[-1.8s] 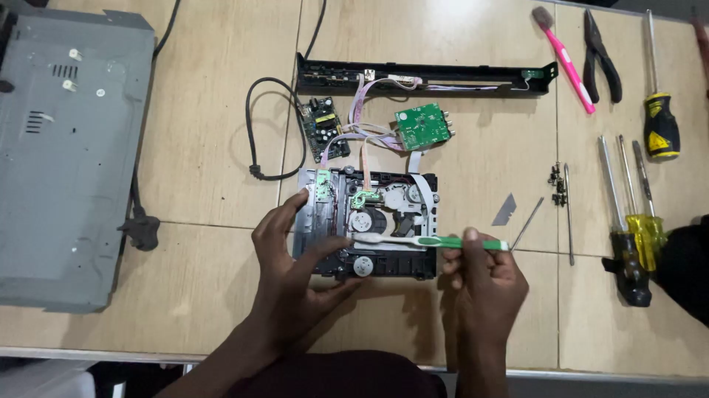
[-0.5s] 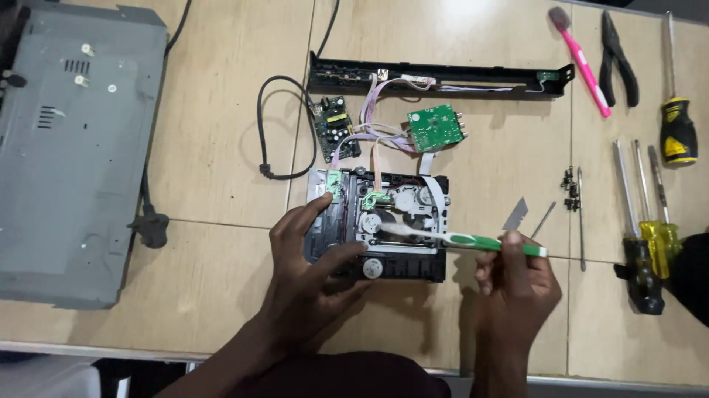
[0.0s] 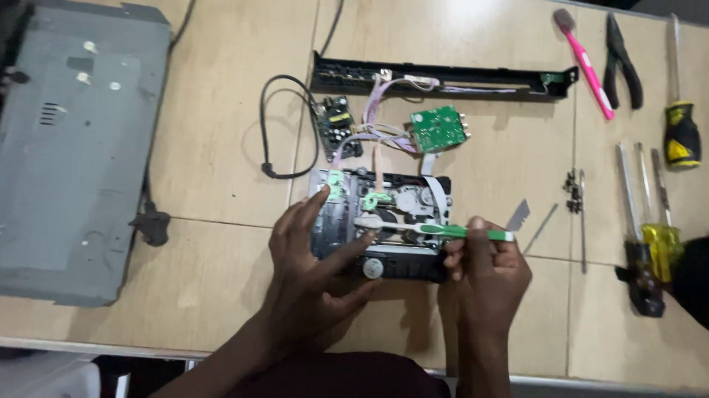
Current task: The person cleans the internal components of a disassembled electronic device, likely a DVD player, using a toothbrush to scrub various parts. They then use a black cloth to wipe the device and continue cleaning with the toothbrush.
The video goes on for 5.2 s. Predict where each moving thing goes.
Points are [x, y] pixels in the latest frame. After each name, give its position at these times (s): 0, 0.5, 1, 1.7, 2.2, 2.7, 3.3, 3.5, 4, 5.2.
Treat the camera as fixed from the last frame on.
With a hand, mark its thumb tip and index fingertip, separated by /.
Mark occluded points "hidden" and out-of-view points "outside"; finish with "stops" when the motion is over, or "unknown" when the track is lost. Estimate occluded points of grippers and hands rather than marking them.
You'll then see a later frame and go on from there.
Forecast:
green and white toothbrush: [434, 230] [438, 231] [444, 227] [449, 234] [474, 230] [470, 235] [510, 267] [509, 243] [515, 236] [508, 232]
left hand: [378, 279]/[370, 235] [375, 277]/[375, 245] [377, 275]/[376, 244] [381, 273]/[375, 245] [398, 296]/[419, 236] [407, 281]/[403, 236] [408, 221]/[407, 212] [416, 212]/[404, 186] [418, 206]/[407, 179] [411, 208]/[415, 171]
right hand: [477, 220]/[470, 226] [482, 221]/[474, 227] [490, 220]/[480, 225] [495, 230]/[486, 233] [527, 240]/[514, 241] [520, 241]/[508, 243] [567, 240]/[538, 262] [563, 241]/[537, 249] [570, 238]/[532, 246] [563, 231]/[532, 239]

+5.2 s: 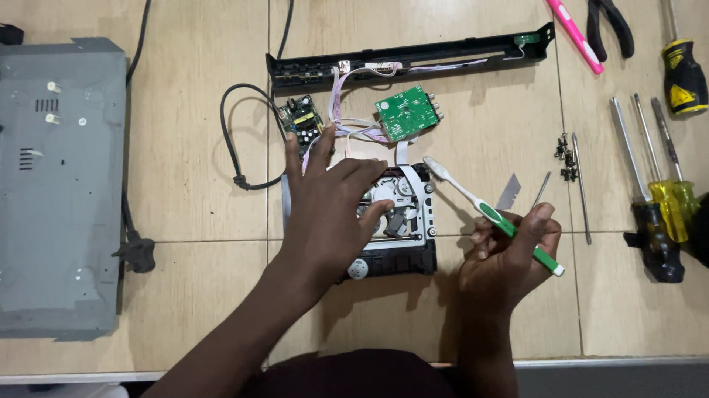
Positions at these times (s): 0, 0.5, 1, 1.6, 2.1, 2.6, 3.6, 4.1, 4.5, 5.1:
green and white toothbrush: [493, 217] [494, 216] [490, 220] [479, 255] [475, 251] [474, 249] [480, 228] [485, 218] [487, 230] [487, 231]
left hand: [388, 204]/[386, 167] [364, 203]/[387, 165] [383, 205]/[388, 168] [387, 207]/[386, 173] [360, 205]/[380, 181] [383, 209]/[389, 173] [378, 212]/[386, 168] [391, 207]/[381, 160] [373, 208]/[383, 164] [389, 214]/[389, 165]
right hand: [548, 209]/[519, 220] [546, 210]/[521, 220] [544, 208]/[509, 220] [576, 234]/[514, 235] [568, 233]/[513, 233] [566, 230]/[509, 232] [562, 222]/[512, 219] [567, 217]/[519, 217] stops

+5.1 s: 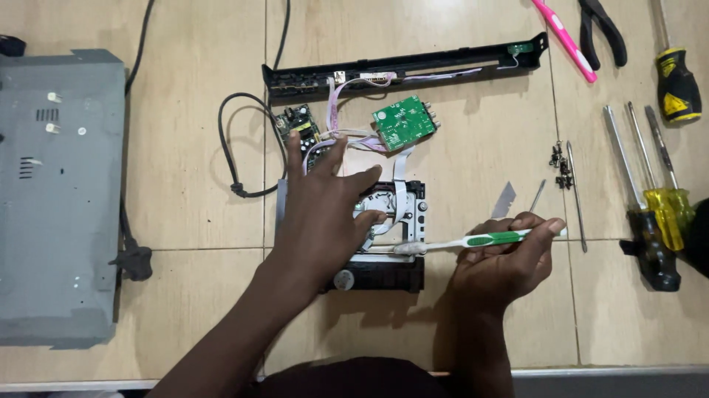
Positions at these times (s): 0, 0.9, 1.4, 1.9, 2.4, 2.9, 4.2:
green and white toothbrush: [480, 240] [476, 239] [476, 224] [446, 241] [448, 238] [443, 248] [387, 273]
black DVD drive mechanism: [352, 234] [351, 235] [345, 242] [348, 239] [349, 236] [349, 236] [313, 252]
left hand: [383, 222]/[383, 174] [377, 221]/[383, 178] [306, 241]/[305, 227] [364, 312]/[331, 241] [348, 286]/[330, 230] [347, 289]/[318, 229] [236, 290]/[227, 248]
right hand: [562, 223]/[511, 227] [560, 225]/[514, 220] [546, 220]/[508, 227] [487, 238]/[466, 247] [487, 232]/[471, 244] [486, 235]/[474, 245] [412, 297]/[409, 278]

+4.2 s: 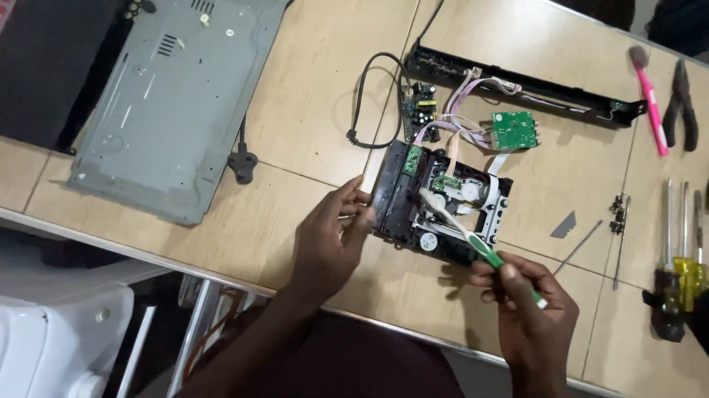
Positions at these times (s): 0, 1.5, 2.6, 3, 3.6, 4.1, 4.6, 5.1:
green and white toothbrush: [481, 247] [401, 257] [409, 203] [409, 204] [406, 197] [409, 270] [404, 252] [406, 268]
black DVD drive mechanism: [439, 206] [458, 202] [461, 196] [457, 197] [455, 198] [464, 198] stops
left hand: [371, 214]/[360, 179] [395, 169]/[412, 146] [396, 150]/[417, 137] [391, 147]/[406, 133] [389, 152]/[405, 135] [397, 153]/[408, 136] [398, 157]/[408, 139] [392, 158]/[410, 139]
right hand: [504, 270]/[498, 256] [403, 297]/[408, 257] [401, 247]/[407, 204] [406, 253]/[409, 207] [395, 249]/[406, 202] [407, 316]/[409, 275] [394, 297]/[404, 250] [400, 315]/[404, 272]

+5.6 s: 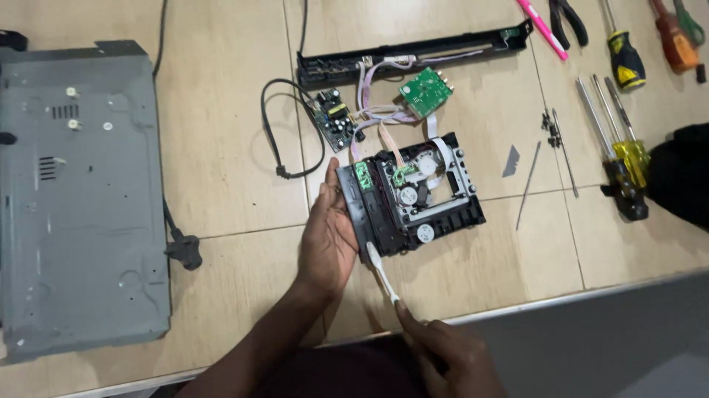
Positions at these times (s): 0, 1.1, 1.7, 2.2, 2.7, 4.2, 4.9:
green and white toothbrush: [395, 300] [518, 232] [502, 220] stops
black cloth: [680, 179] [680, 179] [696, 164] hidden hidden [195, 324] [270, 272]
left hand: [322, 189]/[337, 157] [352, 201]/[338, 171] [331, 214]/[332, 200] [317, 215]/[323, 204] [418, 308]/[425, 246] [238, 359]/[220, 298] [317, 270]/[324, 266]
right hand: [412, 348]/[400, 309] [530, 250]/[534, 240] [697, 184]/outside unknown

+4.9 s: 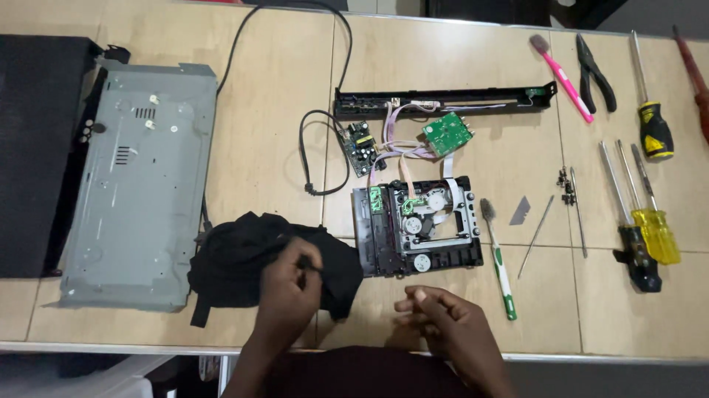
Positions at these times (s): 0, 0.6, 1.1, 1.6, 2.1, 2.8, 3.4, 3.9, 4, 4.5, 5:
black cloth: [269, 265] [272, 266] [281, 262] [284, 242] [285, 228] [275, 260] [281, 236] [281, 228] [280, 236] [271, 264] [263, 257]
left hand: [311, 272]/[318, 269] [349, 269]/[347, 272] [363, 265]/[361, 269] [354, 222]/[349, 226] [356, 201]/[344, 216] [357, 276]/[351, 281] [358, 210]/[343, 222] [355, 211]/[343, 225] [357, 227]/[346, 241] [360, 286]/[350, 287] [345, 261]/[341, 242]
right hand: [420, 291]/[406, 293] [398, 271]/[390, 274] [387, 264]/[376, 271] [385, 272]/[366, 285] [385, 270]/[365, 284] [387, 275]/[386, 289] [383, 271]/[366, 282] [385, 270]/[364, 281] [385, 272]/[368, 282] [387, 273]/[376, 280] [387, 270]/[393, 287]

